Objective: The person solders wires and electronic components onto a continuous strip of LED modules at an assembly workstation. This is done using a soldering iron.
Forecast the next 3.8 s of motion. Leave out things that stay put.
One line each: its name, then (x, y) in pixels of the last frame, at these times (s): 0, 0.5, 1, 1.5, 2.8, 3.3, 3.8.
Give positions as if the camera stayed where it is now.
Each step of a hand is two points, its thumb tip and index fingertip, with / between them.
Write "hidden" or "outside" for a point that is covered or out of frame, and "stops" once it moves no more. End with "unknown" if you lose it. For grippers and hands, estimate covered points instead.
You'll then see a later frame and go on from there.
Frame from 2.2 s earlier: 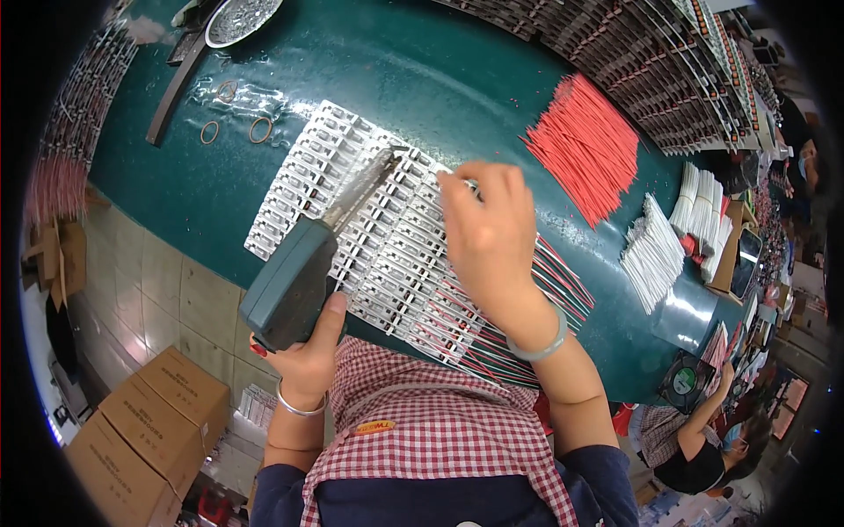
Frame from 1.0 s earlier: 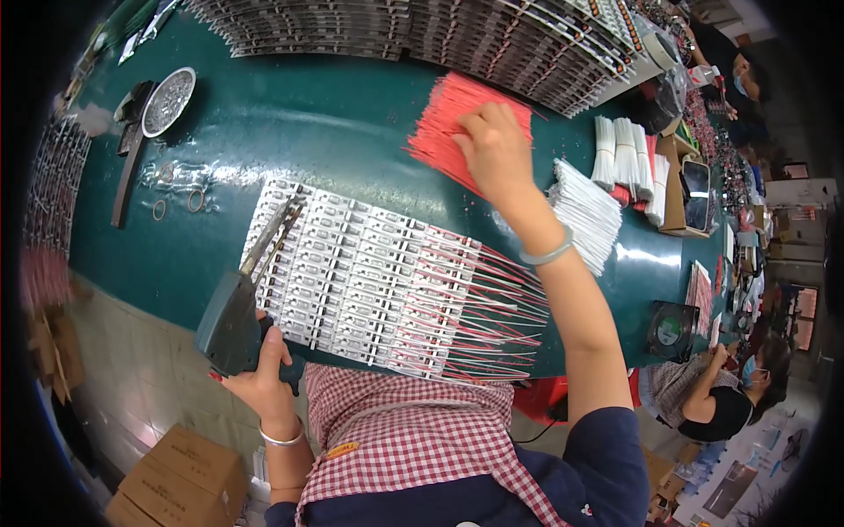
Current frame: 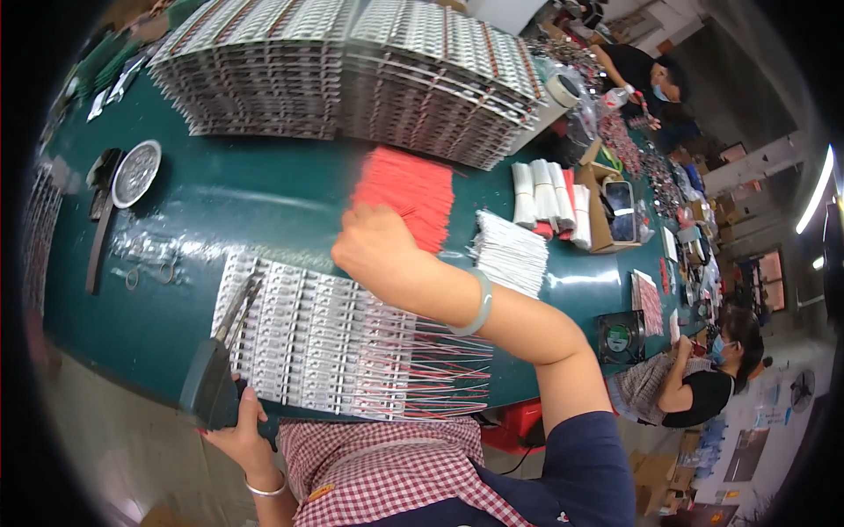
dark green soldering gun: (212, 375) (228, 374) (275, 363) (286, 357) (273, 374) (284, 370) (263, 380)
small bunch of red wires: hidden (340, 266) (371, 280) (371, 281) (372, 288) stops
left hand: (245, 388)/(223, 372) (265, 394)/(236, 369) (299, 383)/(283, 371) (304, 378)/(291, 368) (297, 390)/(281, 380) (302, 389)/(288, 378) (294, 396)/(277, 382)
right hand: (360, 252)/(357, 249) (355, 271)/(342, 263) (353, 289)/(337, 275) (355, 292)/(335, 275) (350, 299)/(339, 282) stops

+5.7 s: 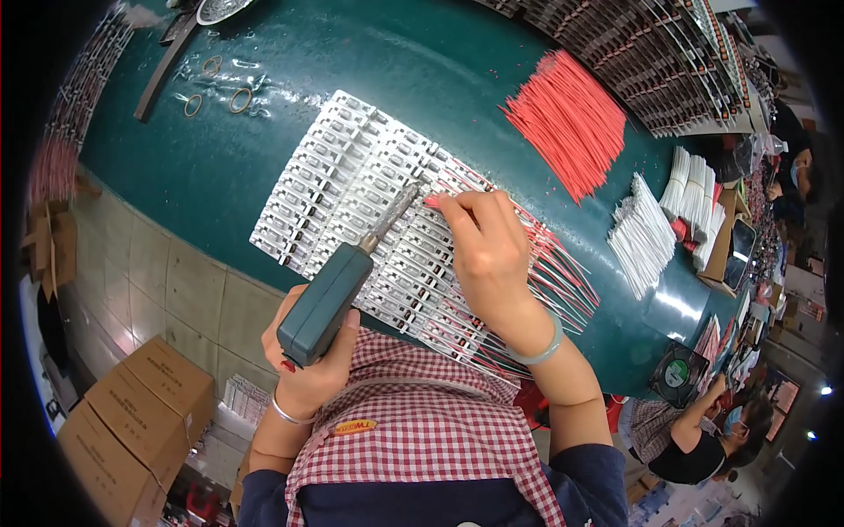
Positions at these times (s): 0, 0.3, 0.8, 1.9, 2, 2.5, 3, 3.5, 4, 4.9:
dark green soldering gun: (331, 294) (341, 292) (327, 298) (329, 305) (330, 304) (337, 302) (310, 306) (317, 315) (334, 314) (320, 325)
small bunch of red wires: (485, 221) (485, 221) (485, 221) (478, 231) (477, 231) (477, 228) (476, 229) (471, 241) (472, 241) (467, 252)
left hand: (350, 317)/(337, 295) (354, 315)/(345, 299) (349, 321)/(337, 302) (346, 326)/(336, 307) (345, 326)/(335, 308) (349, 323)/(337, 310) (340, 331)/(324, 304) (337, 334)/(325, 315) (344, 331)/(333, 320) (336, 344)/(326, 325)
right hand: (452, 227)/(447, 198) (455, 225)/(445, 197) (449, 222)/(448, 199) (444, 236)/(438, 210) (444, 236)/(438, 209) (444, 232)/(436, 208) (443, 231)/(436, 208) (445, 240)/(432, 222) (438, 245)/(432, 221) (437, 251)/(426, 235)

